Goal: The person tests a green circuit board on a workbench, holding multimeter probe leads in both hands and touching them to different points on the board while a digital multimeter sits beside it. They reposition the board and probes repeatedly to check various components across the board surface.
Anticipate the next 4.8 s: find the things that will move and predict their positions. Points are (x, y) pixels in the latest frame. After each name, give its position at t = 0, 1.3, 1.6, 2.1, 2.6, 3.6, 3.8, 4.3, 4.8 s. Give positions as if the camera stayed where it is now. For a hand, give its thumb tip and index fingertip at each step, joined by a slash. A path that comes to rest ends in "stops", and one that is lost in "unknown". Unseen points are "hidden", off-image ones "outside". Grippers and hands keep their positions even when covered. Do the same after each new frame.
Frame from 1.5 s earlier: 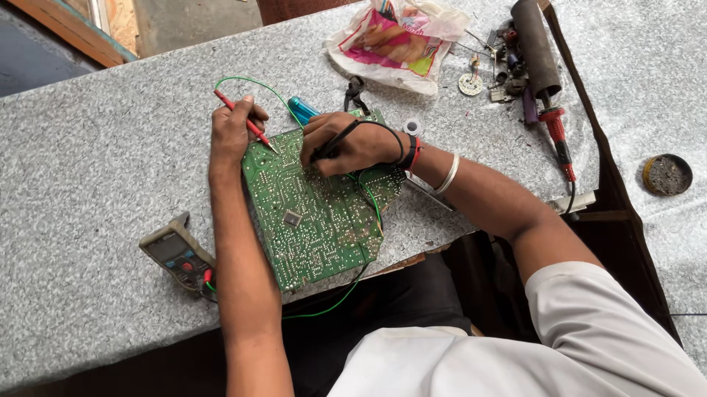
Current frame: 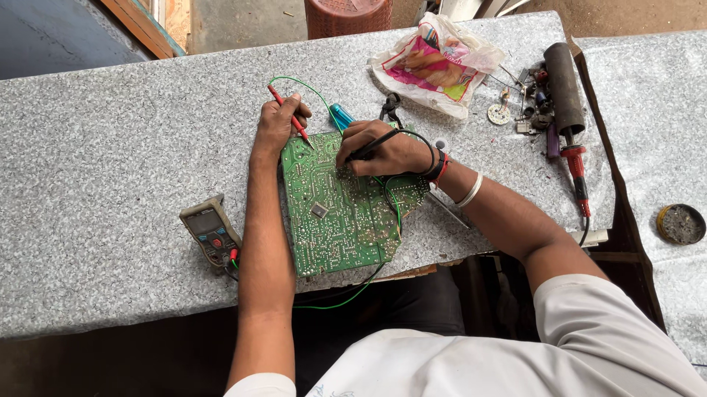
red multimeter probe: (291, 116) (298, 128) (299, 130) (298, 135) (294, 134) (280, 123) stops
black multimeter probe: (369, 147) (374, 162) (377, 164) (374, 168) (369, 167) (363, 168) stops
left hand: (298, 90)/(309, 112) (305, 106)/(315, 127) (305, 109)/(316, 129) (303, 115)/(314, 134) (298, 113)/(309, 133) (286, 108)/(300, 127) stops
right hand: (352, 172)/(342, 166) (356, 184)/(346, 180) (356, 187)/(347, 183) (353, 192)/(344, 188) (348, 189)/(339, 185) (341, 190)/(333, 184) stops

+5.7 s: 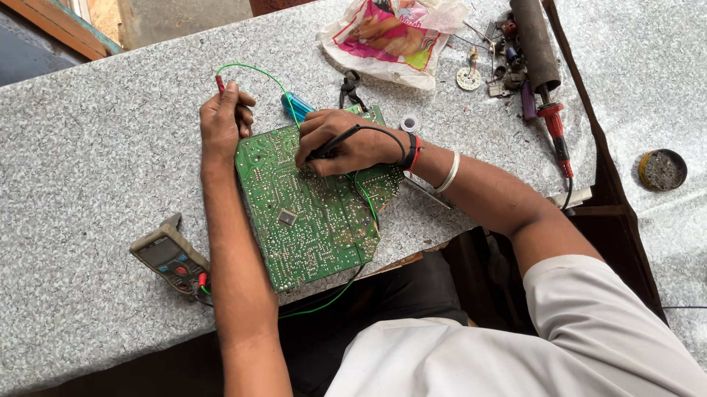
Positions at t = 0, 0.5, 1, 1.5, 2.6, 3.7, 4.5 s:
red multimeter probe: (228, 101) (224, 100) (220, 99) (214, 99) (195, 122) (213, 106) (216, 97)
black multimeter probe: (333, 143) (331, 142) (327, 142) (321, 142) (299, 165) (322, 130) (319, 139)
green circuit board: (313, 202) (313, 202) (313, 202) (313, 202) (299, 215) (303, 204) (314, 195)
left hand: (231, 84)/(250, 104) (228, 84)/(247, 103) (222, 79)/(245, 100) (219, 78)/(242, 98) (198, 93)/(224, 114) (217, 84)/(239, 104) (222, 77)/(243, 98)
right hand: (316, 168)/(302, 166) (310, 169)/(297, 165) (306, 172)/(294, 167) (300, 171)/(289, 167) (280, 195)/(270, 191) (294, 158)/(286, 153) (295, 160)/(286, 154)

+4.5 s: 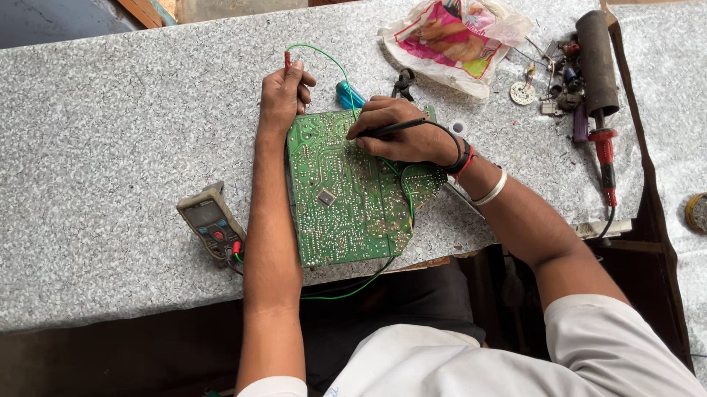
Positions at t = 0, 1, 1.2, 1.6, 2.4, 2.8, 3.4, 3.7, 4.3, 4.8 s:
red multimeter probe: (288, 77) (300, 75) (301, 75) (302, 74) (302, 77) (302, 78) (302, 76) (301, 76) (286, 69) (289, 80)
black multimeter probe: (388, 129) (400, 128) (401, 128) (402, 126) (404, 133) (404, 133) (402, 133) (402, 134) (405, 129) (406, 129)
right hand: (362, 146)/(353, 139) (375, 140)/(369, 133) stops

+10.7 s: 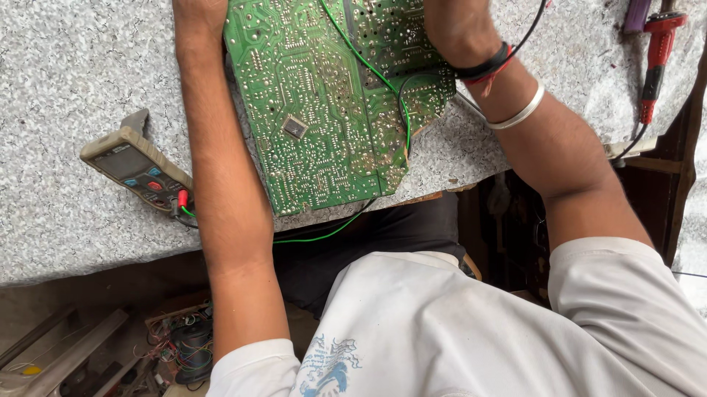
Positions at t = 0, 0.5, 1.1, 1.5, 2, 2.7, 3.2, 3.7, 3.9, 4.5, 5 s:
black multimeter probe: hidden hidden outside outside (439, 3) (431, 5) (427, 6) (430, 3) outside (402, 11) outside

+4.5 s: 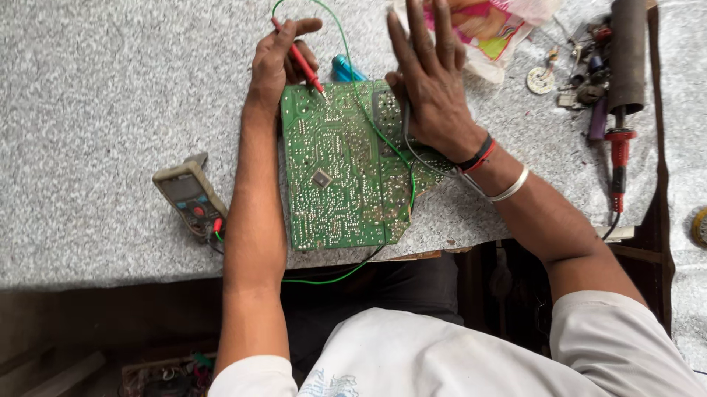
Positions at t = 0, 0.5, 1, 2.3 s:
red multimeter probe: (300, 60) (304, 64) (300, 60) (278, 51)
black multimeter probe: (404, 101) (405, 91) (419, 79) (423, 77)
left hand: (288, 25)/(318, 26) (287, 25)/(317, 30) (289, 25)/(319, 28) (269, 22)/(281, 15)
right hand: (391, 73)/(395, 16) (399, 67)/(412, 15) (393, 73)/(390, 26) (405, 73)/(388, 56)

